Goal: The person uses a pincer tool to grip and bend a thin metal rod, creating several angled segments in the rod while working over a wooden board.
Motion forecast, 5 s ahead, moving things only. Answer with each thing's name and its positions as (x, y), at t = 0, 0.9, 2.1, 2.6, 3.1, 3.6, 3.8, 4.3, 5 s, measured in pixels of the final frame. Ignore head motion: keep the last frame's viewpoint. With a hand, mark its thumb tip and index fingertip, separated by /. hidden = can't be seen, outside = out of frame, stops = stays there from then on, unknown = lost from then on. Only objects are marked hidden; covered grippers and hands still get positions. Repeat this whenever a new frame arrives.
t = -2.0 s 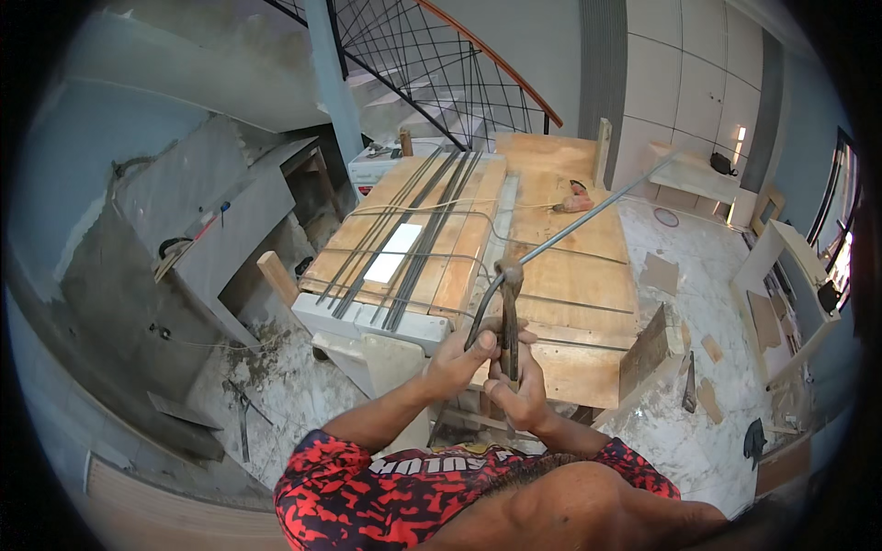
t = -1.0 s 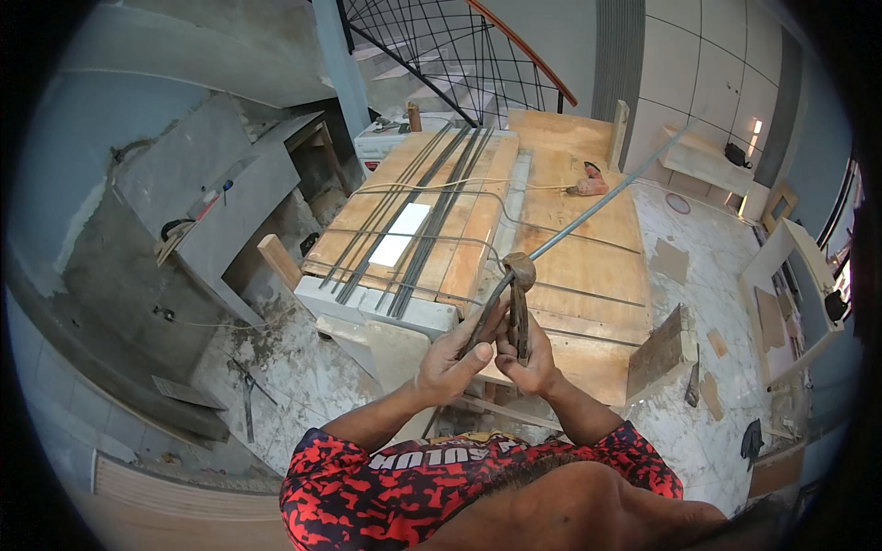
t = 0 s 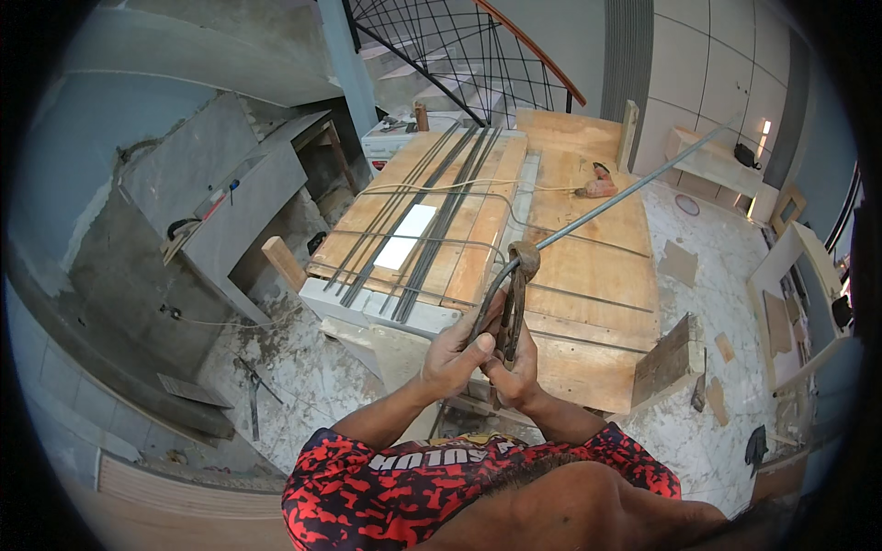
rusty metal pincers: (515, 296) (498, 288) (488, 282) (484, 283) (485, 294) (494, 290) (487, 284) (476, 260) (508, 268)
thin bent metal rod: (503, 274) (487, 256) (453, 268) (451, 269) (458, 272) (469, 256) (460, 252) (460, 227) (487, 249)
left hand: (489, 341)/(495, 297) (482, 312)/(473, 277) (450, 316)/(450, 280) (444, 315)/(448, 275) (450, 320)/(458, 275) (457, 308)/(456, 255) (436, 298)/(485, 269) (459, 263)/(455, 235) (481, 287)/(482, 252)
right hand: (486, 354)/(485, 319) (476, 341)/(472, 311) (510, 319)/(500, 292) (489, 320)/(484, 296) (486, 353)/(476, 297) (477, 352)/(486, 295) (476, 346)/(481, 294) (456, 315)/(464, 271) (504, 310)/(494, 274)

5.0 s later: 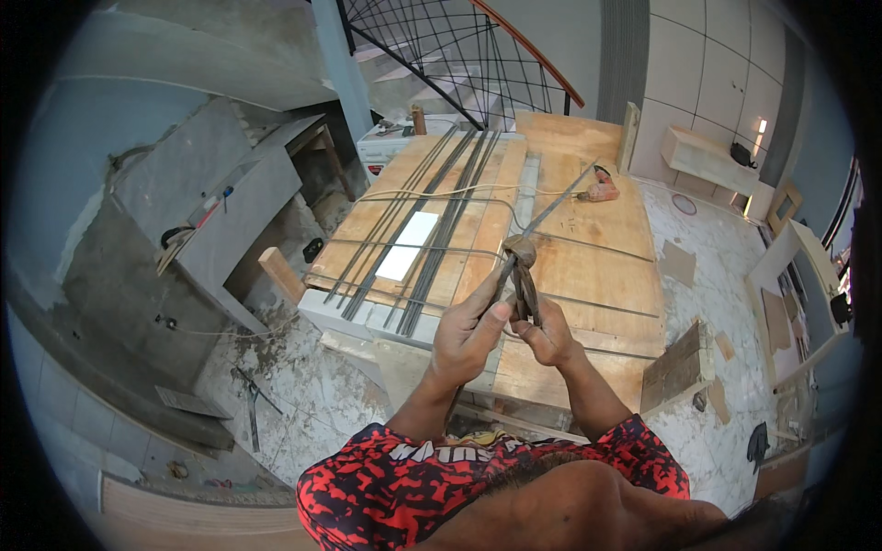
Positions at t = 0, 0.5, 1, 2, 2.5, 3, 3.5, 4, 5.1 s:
rusty metal pincers: (524, 282) (509, 282) (510, 296) (505, 299) (483, 304) (541, 366) (598, 289) (693, 276) (557, 215)
thin bent metal rod: (507, 266) (491, 267) (495, 279) (493, 271) (460, 287) (462, 292) (542, 421) (624, 441) (518, 283)
left hand: (502, 307)/(501, 269) (488, 305)/(476, 263) (483, 317)/(487, 276) (480, 304)/(494, 273) (454, 309)/(455, 282) (438, 342)/(458, 322) (513, 465)/(522, 439) (504, 455)/(513, 443) (449, 272)/(448, 272)
right hand: (520, 326)/(509, 289) (506, 325)/(490, 283) (495, 333)/(487, 307) (473, 357)/(484, 296) (477, 343)/(470, 309) (543, 393)/(532, 366) (575, 324)/(582, 291) (666, 310)/(670, 265) (546, 230)/(549, 222)

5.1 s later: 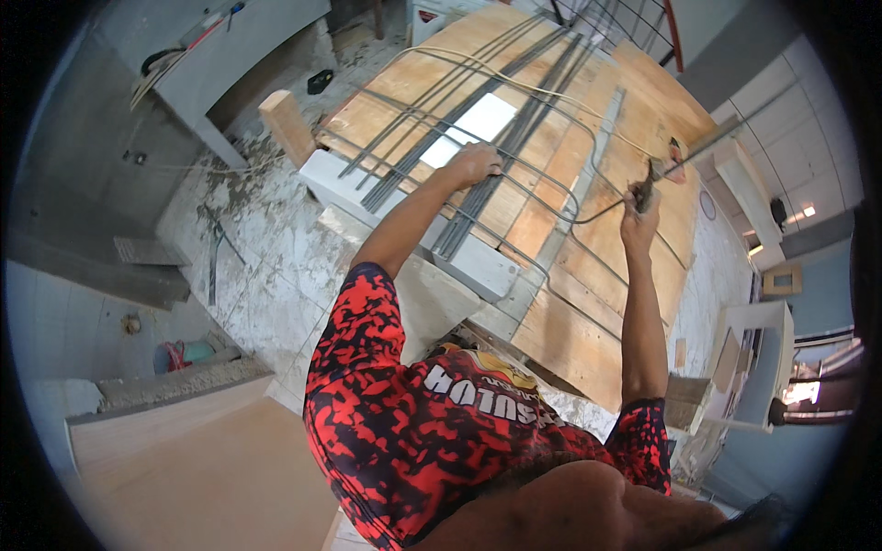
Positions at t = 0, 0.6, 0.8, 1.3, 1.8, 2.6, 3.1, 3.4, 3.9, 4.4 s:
rusty metal pincers: (648, 186) (643, 177) (642, 179) (640, 176) (645, 181) (716, 279) (726, 383) (727, 414) (678, 370) (688, 406)
thin bent metal rod: (575, 222) (580, 211) (582, 209) (584, 208) (592, 214) (646, 303) (659, 365) (661, 384) (650, 371) (621, 373)
left hand: (500, 171)/(496, 169) (500, 168)/(496, 165) (508, 173)/(504, 167) (582, 212)/(580, 203) (594, 223)/(586, 217) (637, 310)/(624, 303) (647, 366)/(640, 348) (648, 380)/(642, 362) (634, 372)/(628, 362) (625, 383)/(607, 384)
right hand: (630, 192)/(636, 186) (630, 186)/(637, 177) (630, 188)/(637, 180) (629, 188)/(635, 180) (632, 193)/(637, 184) (697, 276)/(706, 266) (714, 372)/(719, 367) (712, 397)/(718, 392) (678, 379)/(690, 369) (674, 406)/(671, 390)

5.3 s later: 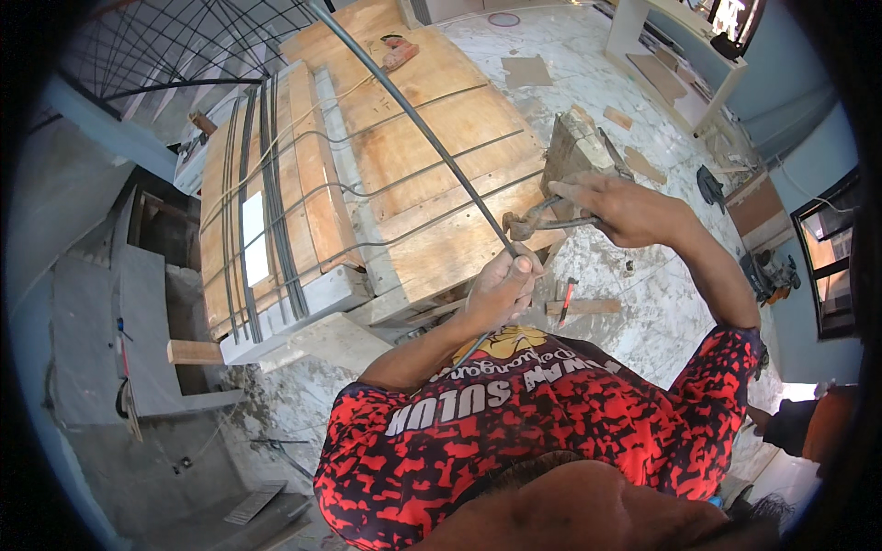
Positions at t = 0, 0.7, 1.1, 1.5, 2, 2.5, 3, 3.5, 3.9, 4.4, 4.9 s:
rusty metal pincers: (554, 218) (543, 224) (543, 227) (536, 225) (534, 217) (534, 214) (531, 209) (527, 211) (523, 212) (535, 217) (546, 241)
thin bent metal rod: (513, 251) (515, 252) (519, 259) (513, 252) (515, 252) (515, 251) (513, 251) (511, 250) (508, 248) (510, 256) (515, 276)
left hand: (525, 256)/(537, 273) (530, 261)/(544, 277) (532, 264)/(545, 280) (528, 256)/(543, 271) (531, 255)/(551, 245) (531, 255)/(551, 244) (529, 253)/(549, 244) (525, 252)/(547, 244) (525, 252)/(546, 247) (523, 259)/(545, 270) (498, 254)/(536, 280)
right hand: (600, 217)/(555, 184) (580, 211)/(572, 199) (577, 210)/(576, 191) (573, 218)/(569, 199) (573, 208)/(566, 190) (571, 203)/(562, 186) (568, 200)/(557, 183) (553, 207)/(553, 189) (547, 211)/(548, 193) (590, 226)/(569, 201) (604, 254)/(596, 234)

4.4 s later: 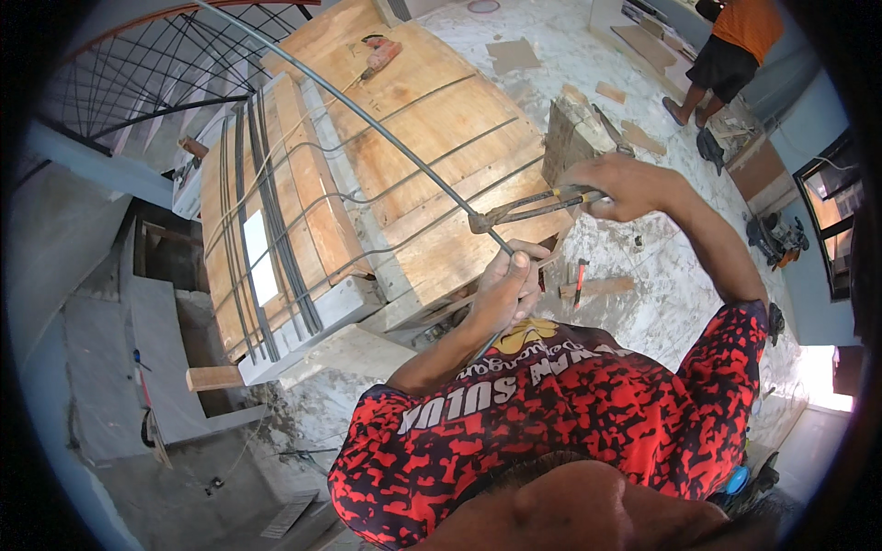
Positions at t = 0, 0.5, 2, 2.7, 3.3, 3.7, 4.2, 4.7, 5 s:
rusty metal pincers: (531, 207) (544, 230) (568, 298) (570, 308) (540, 293) (544, 288) (546, 271) (541, 281) (542, 284)
thin bent metal rod: (509, 249) (516, 269) (520, 284) (532, 285) (502, 269) (501, 289) (498, 289) stops
left hand: (521, 251)/(545, 260) (496, 249)/(537, 271) (564, 309)/(567, 297) (551, 306)/(562, 300) (526, 284)/(523, 264) (517, 307)/(528, 305) (513, 291)/(532, 305) (500, 289)/(525, 312) (507, 292)/(520, 318)
right hand: (587, 210)/(563, 187) (604, 237)/(594, 218) (621, 323)/(616, 307) (596, 343)/(590, 326) (556, 328)/(551, 312) (569, 327)/(561, 304) (597, 283)/(569, 249) (590, 302)/(582, 281) (592, 311)/(580, 291)

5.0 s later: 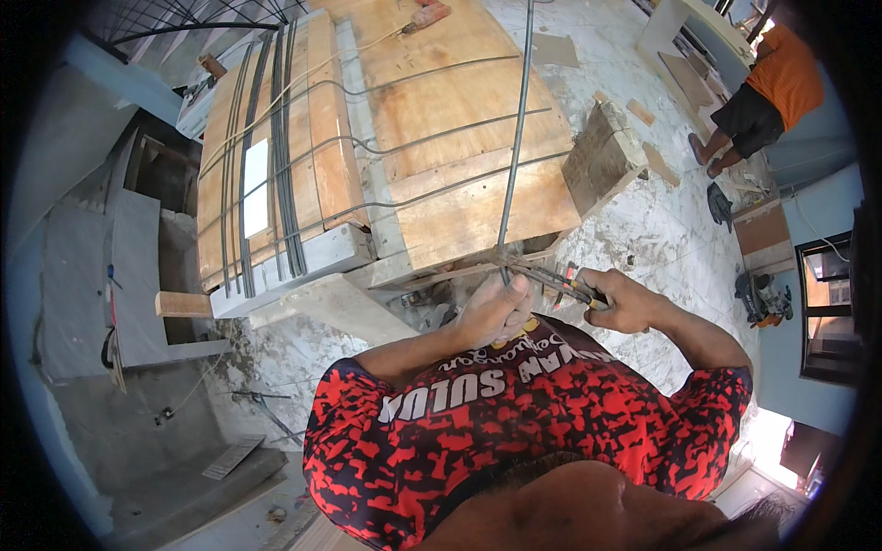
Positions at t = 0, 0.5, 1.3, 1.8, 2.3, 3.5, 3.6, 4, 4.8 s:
rusty metal pincers: (549, 280) (544, 286) (543, 292) (529, 275) (547, 207) (541, 211) (539, 211) (535, 236) (530, 252)
thin bent metal rod: (503, 273) (502, 262) (503, 264) (494, 254) (515, 169) (497, 201) (495, 202) (489, 219) (486, 238)
left hand: (520, 280)/(524, 309) (555, 308)/(558, 284) (549, 306)/(543, 290) (538, 270)/(529, 272) (550, 175)/(535, 177) (501, 203)/(513, 235) (500, 204)/(511, 237) (490, 225)/(503, 260) (511, 251)/(515, 261)
right hand: (591, 319)/(583, 296) (586, 333)/(581, 311) (573, 329)/(556, 306) (550, 329)/(531, 288) (546, 261)/(544, 244) (571, 259)/(560, 226) (571, 264)/(560, 229) (559, 288)/(545, 254) (555, 299)/(539, 266)

